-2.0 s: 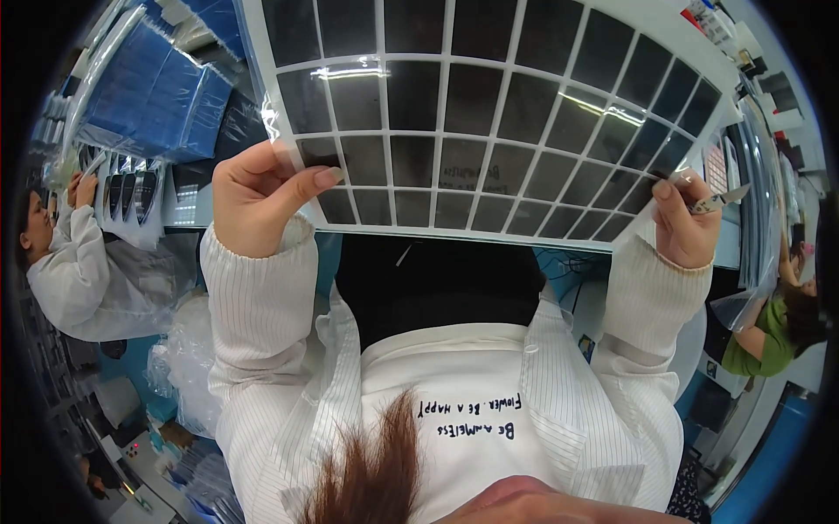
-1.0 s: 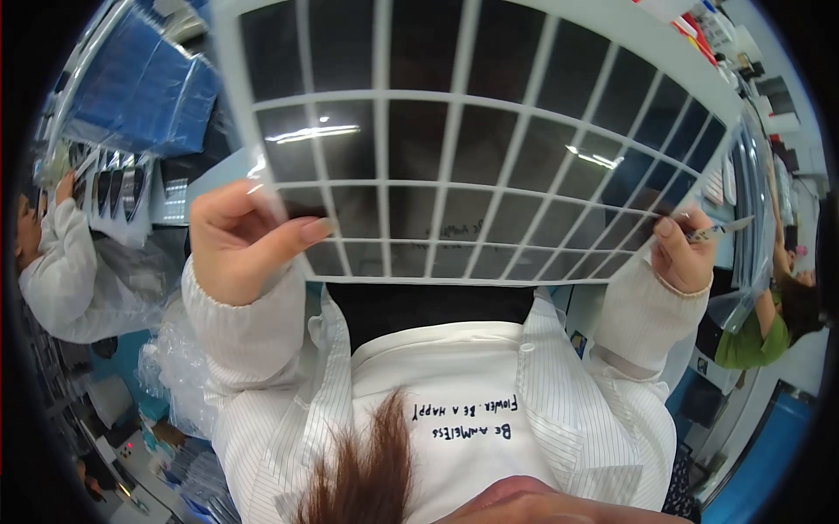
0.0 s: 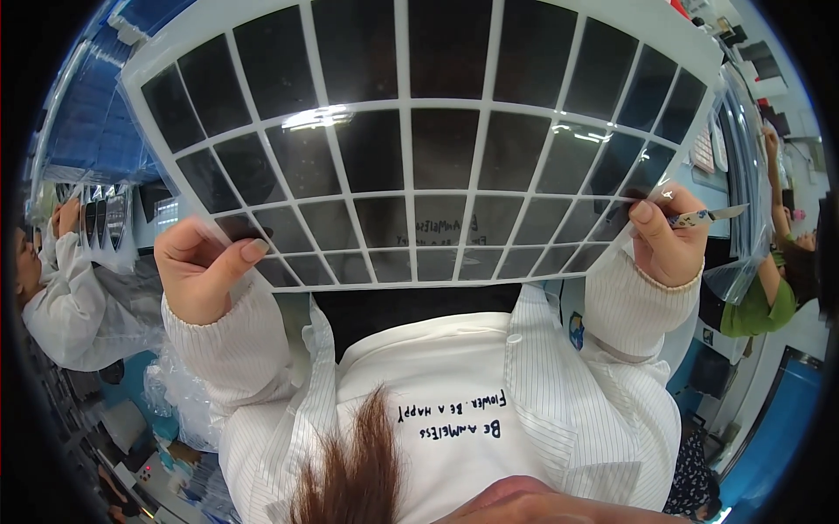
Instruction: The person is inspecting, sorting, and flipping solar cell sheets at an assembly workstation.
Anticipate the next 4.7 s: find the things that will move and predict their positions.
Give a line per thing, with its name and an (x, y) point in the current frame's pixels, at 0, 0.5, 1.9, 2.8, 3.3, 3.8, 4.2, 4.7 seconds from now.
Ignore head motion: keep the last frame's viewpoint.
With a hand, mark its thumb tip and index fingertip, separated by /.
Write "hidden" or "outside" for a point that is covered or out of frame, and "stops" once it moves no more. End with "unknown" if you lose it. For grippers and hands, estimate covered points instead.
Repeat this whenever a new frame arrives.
small craft knife: (708, 215) (704, 206) (672, 202) (350, 218) (336, 226) (315, 228) (401, 225) (586, 221)
sheet of black cells with wide margin: (435, 157) (419, 162) (467, 218) (420, 219) (404, 219) (397, 218) (410, 218) (443, 215)
left hand: (253, 248)/(236, 246) (292, 253)/(258, 269) (359, 258)/(365, 265) (361, 254)/(369, 254) (367, 259)/(374, 253) (358, 255)/(368, 253) (363, 253)/(372, 256) (352, 255)/(356, 264)
right hand: (634, 206)/(641, 210) (645, 196)/(650, 209) (622, 220)/(622, 224) (397, 218)/(369, 198) (375, 225)/(349, 212) (377, 242)/(338, 224) (446, 230)/(423, 219) (614, 228)/(610, 223)

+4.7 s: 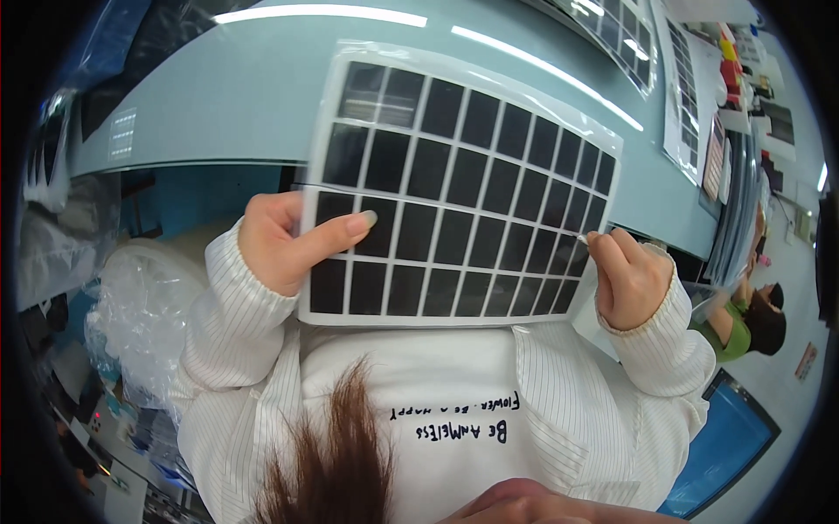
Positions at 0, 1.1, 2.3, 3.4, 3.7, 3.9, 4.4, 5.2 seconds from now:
small craft knife: (583, 238) (551, 236) (668, 137) (721, 125) (705, 112) (712, 118) (689, 146) (660, 201)
sheet of black cells with wide margin: (465, 203) (444, 283) (463, 175) (588, 210) (580, 171) (578, 150) (555, 184) (525, 142)
two-row strip of black cells: hidden (513, 152) (479, 155) (544, 135) (535, 101) (491, 40) outside outside
left hand: (362, 225)/(358, 232) (411, 283)/(387, 277) (385, 173)/(402, 214) (570, 104)/(491, 104) (584, 15)/(535, 16) outside outside (390, 87)/(409, 14)
right hand: (605, 253)/(604, 248) (501, 291)/(490, 252) (644, 123)/(614, 124) (658, 147)/(648, 81) (664, 109)/(654, 87) (677, 119)/(665, 103) (673, 150)/(655, 139) (635, 195)/(635, 191)

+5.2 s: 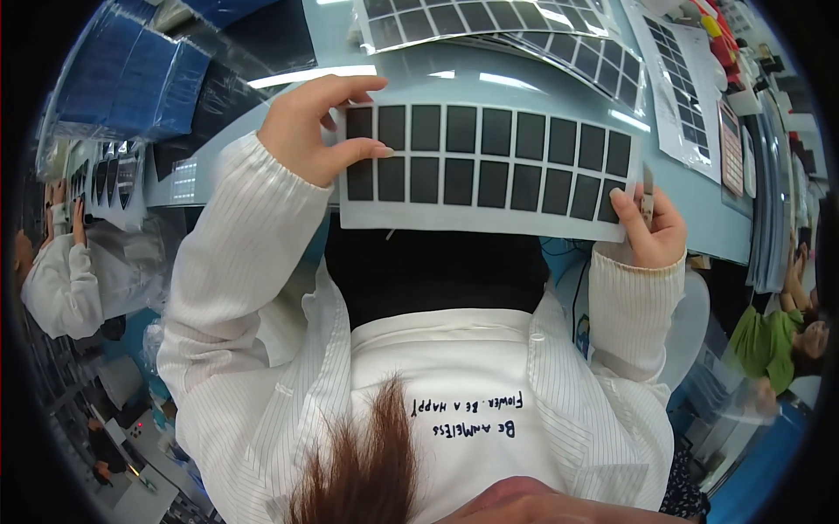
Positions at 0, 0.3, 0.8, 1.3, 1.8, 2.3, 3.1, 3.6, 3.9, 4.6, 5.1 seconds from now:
small craft knife: (648, 196) (640, 208) (435, 220) (385, 213) (370, 214) (388, 213) (497, 221) (577, 230) (641, 242) (644, 297) (729, 241)
sheet of black cells with wide margin: (488, 168) (470, 177) (462, 171) (450, 166) (451, 164) (439, 163) (458, 161) (474, 163) (476, 162) (497, 166) (477, 153)
thin white edge strip: hidden hidden hidden hidden hidden hidden (450, 224) (450, 224) (450, 238) (592, 267) hidden
left hand: (373, 146)/(376, 90) (310, 218)/(309, 227) (351, 220)/(364, 225) (355, 231)/(364, 232) (358, 228)/(366, 231) (349, 229)/(345, 215) (361, 208)/(374, 191) (351, 203)/(371, 193) (352, 206)/(372, 192) (466, 221)/(506, 181) (427, 174)/(451, 170)
right hand: (618, 196)/(621, 193) (618, 215)/(631, 198) (473, 225)/(461, 210) (420, 220)/(408, 204) (411, 220)/(393, 204) (427, 221)/(409, 205) (528, 227)/(522, 214) (603, 238)/(601, 228) (657, 248)/(660, 242) (637, 308)/(644, 305) (705, 223)/(684, 216)

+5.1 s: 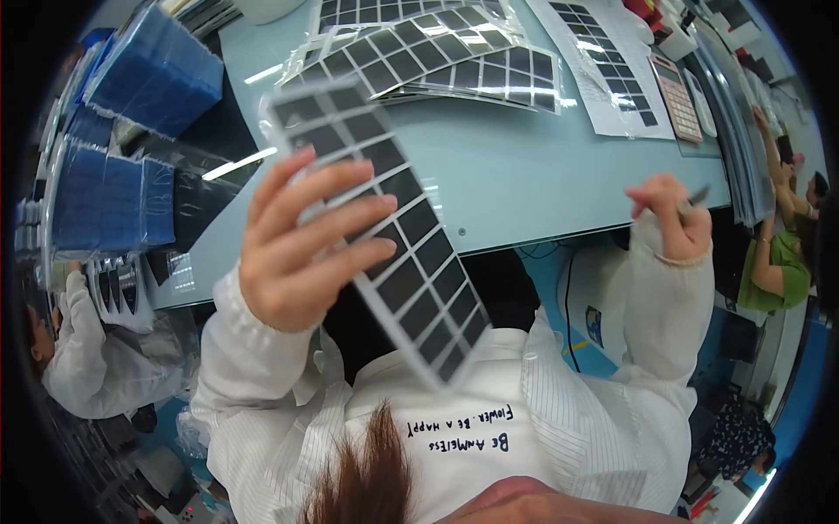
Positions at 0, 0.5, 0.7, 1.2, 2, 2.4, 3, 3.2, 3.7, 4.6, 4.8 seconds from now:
small craft knife: (692, 200) (553, 57) (570, 18) (541, 23) (529, 59) (501, 37) (552, 30) outside outside outside outside
sheet of black cells with wide margin: (387, 223) (397, 186) (408, 59) (445, 59) (441, 62) (422, 56) (404, 62) stops
stack of black cell strips: (459, 76) (459, 76) (459, 76) (448, 88) (443, 85) (424, 70) (405, 74) stops
sheet of black cells: (400, 13) (400, 13) (400, 13) (400, 13) (400, 13) (400, 13) (400, 13) (400, 13) outside outside outside
left hand: (353, 252)/(371, 243) (350, 142)/(363, 156) (267, 50)/(294, 14) (379, 114)/(420, 10) (409, 122)/(451, 18) (344, 154)/(375, 18) (337, 98)/(348, 18) (326, 23)/(325, 18) (327, 13)/(332, 7) outside outside
right hand: (660, 193)/(638, 193) (509, 83)/(487, 78) (520, 20)/(515, 26) (509, 42)/(526, 30) (521, 126)/(528, 20) (517, 117)/outside (533, 66)/(512, 5) (530, 5)/outside (506, 1)/(520, 9) outside outside

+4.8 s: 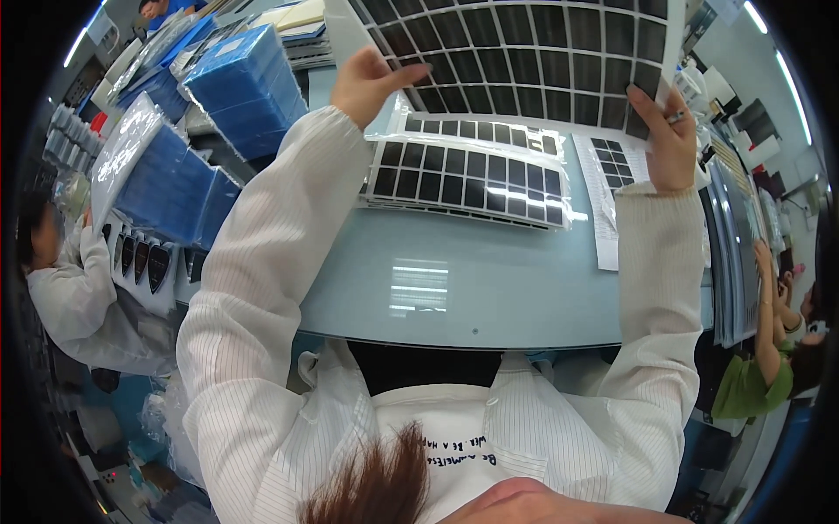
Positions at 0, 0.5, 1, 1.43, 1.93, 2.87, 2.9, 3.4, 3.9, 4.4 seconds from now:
small craft knife: (676, 118) (606, 270) (599, 289) (623, 286) (629, 305) (629, 322) (629, 321) (634, 314) stops
sheet of black cells: (524, 46) (446, 232) (430, 253) (443, 246) (428, 271) (445, 276) (446, 275) (406, 278) (411, 274) (413, 283)
left hand: (426, 83)/(398, 51) (346, 255)/(340, 217) (331, 255)/(324, 239) (323, 259)/(321, 249) (307, 295)/(306, 289) (290, 298)/(286, 293) (290, 298)/(286, 293) (310, 303)/(308, 301) (331, 324)/(329, 311) (327, 322)/(319, 324)
right hand: (633, 100)/(633, 76) (558, 276)/(562, 259) (564, 270)/(567, 266) (577, 271)/(581, 264) (581, 295)/(589, 296) (572, 309)/(579, 293) (573, 309)/(579, 293) (593, 301)/(598, 293) stops

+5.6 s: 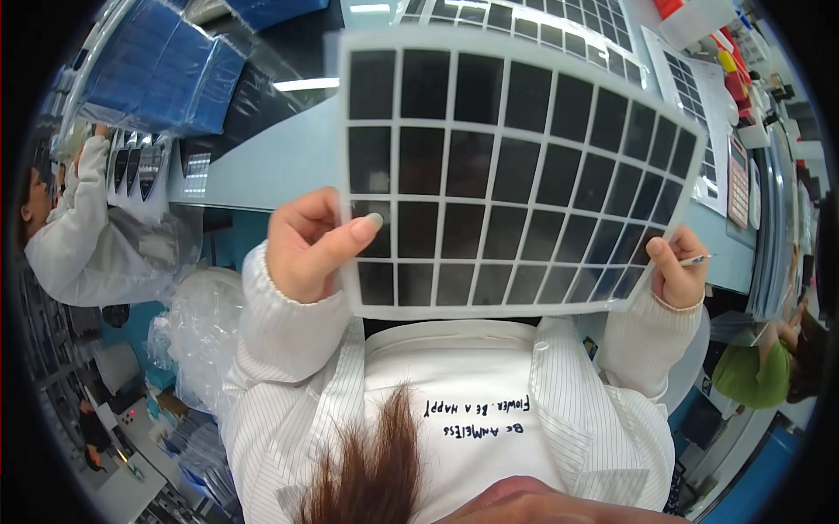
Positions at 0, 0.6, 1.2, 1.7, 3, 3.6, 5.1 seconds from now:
small craft knife: (694, 259) (682, 255) (469, 191) (421, 201) (672, 241) (624, 234) (630, 130)
sheet of black cells: (518, 177) (520, 224) (504, 209) (489, 204) (467, 260) (517, 234) (558, 80)
two-row strip of black cells: hidden hidden hidden hidden (523, 154) (523, 154) (555, 76)
left hand: (367, 224)/(359, 230) (404, 232)/(412, 253) (412, 233)/(423, 241) (419, 229)/(431, 241) (390, 223)/(383, 257) (437, 232)/(473, 185) (452, 69)/(465, 51)
right hand: (656, 244)/(656, 241) (650, 263)/(649, 252) (522, 198)/(501, 181) (461, 205)/(440, 191) (686, 251)/(690, 251) (589, 249)/(591, 241) (639, 131)/(643, 107)

